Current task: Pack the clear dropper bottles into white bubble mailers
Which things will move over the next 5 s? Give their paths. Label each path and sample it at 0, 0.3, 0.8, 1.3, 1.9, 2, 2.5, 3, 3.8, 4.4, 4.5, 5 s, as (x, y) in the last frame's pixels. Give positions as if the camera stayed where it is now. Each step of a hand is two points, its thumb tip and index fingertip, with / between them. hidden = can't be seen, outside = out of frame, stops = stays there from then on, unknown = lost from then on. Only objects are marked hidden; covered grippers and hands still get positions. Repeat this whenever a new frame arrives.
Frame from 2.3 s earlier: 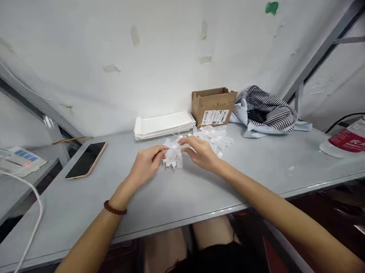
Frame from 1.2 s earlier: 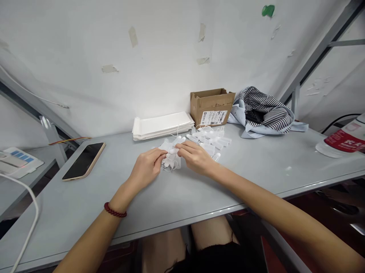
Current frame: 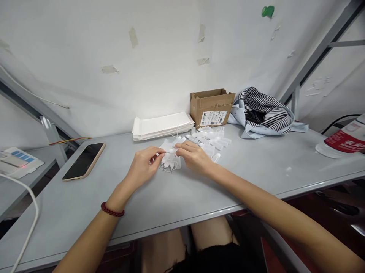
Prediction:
clear dropper bottle with white cap: (176, 151) (176, 152) (175, 152) (175, 152) (174, 152) (174, 152) (172, 154) (172, 155) (182, 146) (183, 149) hidden hidden
left hand: (163, 154)/(167, 155) (163, 155)/(168, 156) (165, 156)/(169, 157) (164, 155)/(168, 155) (161, 154)/(164, 157) (161, 154)/(163, 158) (161, 156)/(163, 160) (160, 158)/(162, 162) (159, 150)/(161, 150) (156, 154)/(157, 158) stops
right hand: (184, 151)/(177, 158) (183, 152)/(177, 160) (182, 153)/(178, 161) (183, 152)/(178, 160) (182, 151)/(178, 161) (180, 152)/(178, 161) (179, 153)/(179, 162) (177, 157)/(178, 164) (180, 149)/(178, 142) (186, 152)/(179, 150) (186, 151)/(179, 147) (188, 146)/(179, 141)

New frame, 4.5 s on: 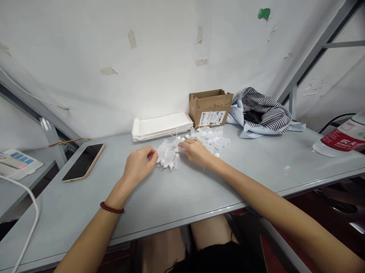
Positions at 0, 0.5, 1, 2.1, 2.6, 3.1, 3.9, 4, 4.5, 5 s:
clear dropper bottle with white cap: hidden hidden (179, 145) (181, 145) (182, 146) (181, 147) (179, 152) stops
left hand: (155, 154)/(156, 158) (156, 152)/(157, 158) (157, 152)/(157, 158) (174, 162)/(175, 164) (167, 153)/(165, 158) (167, 153)/(166, 156) (167, 157)/(167, 162) (168, 158)/(167, 162) stops
right hand: (185, 151)/(178, 148) (187, 146)/(178, 142) (184, 148)/(177, 149) (179, 141)/(179, 144) (178, 141)/(183, 141) (176, 145)/(180, 144) (172, 152)/(178, 150) (172, 153)/(178, 150) (171, 155)/(177, 152) (171, 155)/(176, 154)

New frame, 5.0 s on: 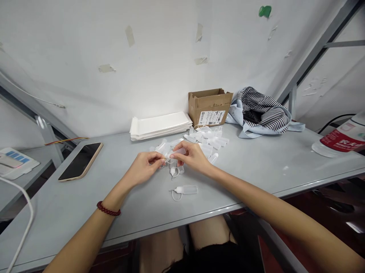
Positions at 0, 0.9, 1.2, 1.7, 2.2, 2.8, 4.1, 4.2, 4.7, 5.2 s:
clear dropper bottle with white cap: (177, 154) (177, 151) (179, 146) hidden hidden hidden hidden hidden hidden hidden
clear dropper bottle with white cap: hidden hidden hidden hidden hidden (175, 141) (177, 153) stops
left hand: (167, 159)/(167, 164) (164, 150)/(166, 159) (167, 157)/(164, 164) (161, 150)/(158, 150) (161, 150)/(158, 148) (166, 153)/(165, 153) (158, 145)/(162, 142) (157, 144)/(161, 141) (162, 151)/(163, 153) (164, 153)/(165, 156)
right hand: (169, 155)/(175, 154) (169, 148)/(174, 151) (176, 143)/(176, 146) (174, 149)/(174, 149) (173, 145)/(172, 146) (178, 144)/(172, 134) (175, 158)/(176, 160) (176, 159)/(177, 161) stops

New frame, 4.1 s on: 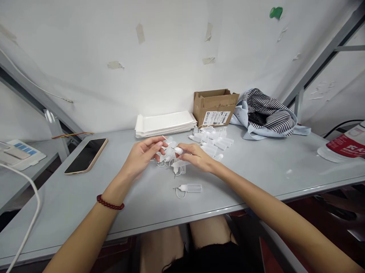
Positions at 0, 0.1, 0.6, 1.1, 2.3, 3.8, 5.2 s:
left hand: (164, 142)/(167, 140) (163, 142)/(166, 139) (168, 148)/(168, 150) (170, 150)/(170, 153) (171, 150)/(169, 152) (171, 151)/(171, 148) (166, 148)/(163, 151)
right hand: (181, 156)/(181, 159) (181, 157)/(182, 160) (183, 157)/(183, 160) (182, 159)/(185, 161) (181, 158)/(185, 160) (178, 155)/(181, 158) (192, 152)/(195, 148)

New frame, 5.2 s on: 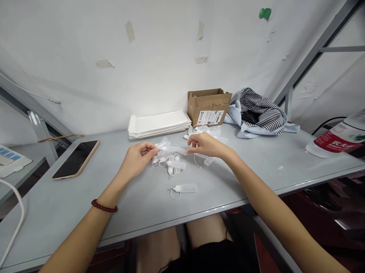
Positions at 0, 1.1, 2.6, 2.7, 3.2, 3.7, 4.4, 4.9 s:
clear dropper bottle with white cap: hidden (190, 140) (178, 153) (178, 154) (177, 157) (177, 156) (176, 155) (177, 153)
right hand: (187, 152)/(189, 148) (185, 143)/(186, 139) (172, 156)/(173, 154) (171, 158)/(172, 156) (169, 160)/(171, 159) (169, 161)/(171, 159) (169, 158)/(170, 159) (171, 154)/(172, 153)

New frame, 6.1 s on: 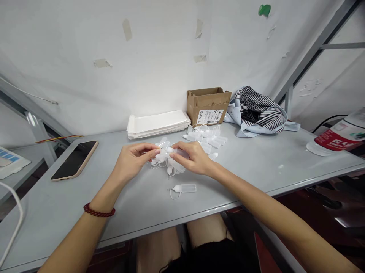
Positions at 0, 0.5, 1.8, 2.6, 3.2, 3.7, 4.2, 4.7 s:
clear dropper bottle with white cap: (177, 152) (177, 153) (177, 154) (177, 153) (175, 155) (176, 156) (176, 152) (203, 140)
left hand: (162, 151)/(160, 151) (161, 151)/(160, 152) (162, 155)/(162, 156) (164, 154)/(162, 149) (165, 155)/(164, 157) (167, 156)/(166, 158) (163, 150)/(162, 158) (159, 152)/(159, 157)
right hand: (171, 155)/(171, 153) (171, 155)/(171, 153) (171, 157)/(171, 157) (171, 156)/(171, 154) (170, 158)/(170, 157) (169, 159)/(170, 158) (170, 155)/(170, 153) (199, 144)/(198, 141)

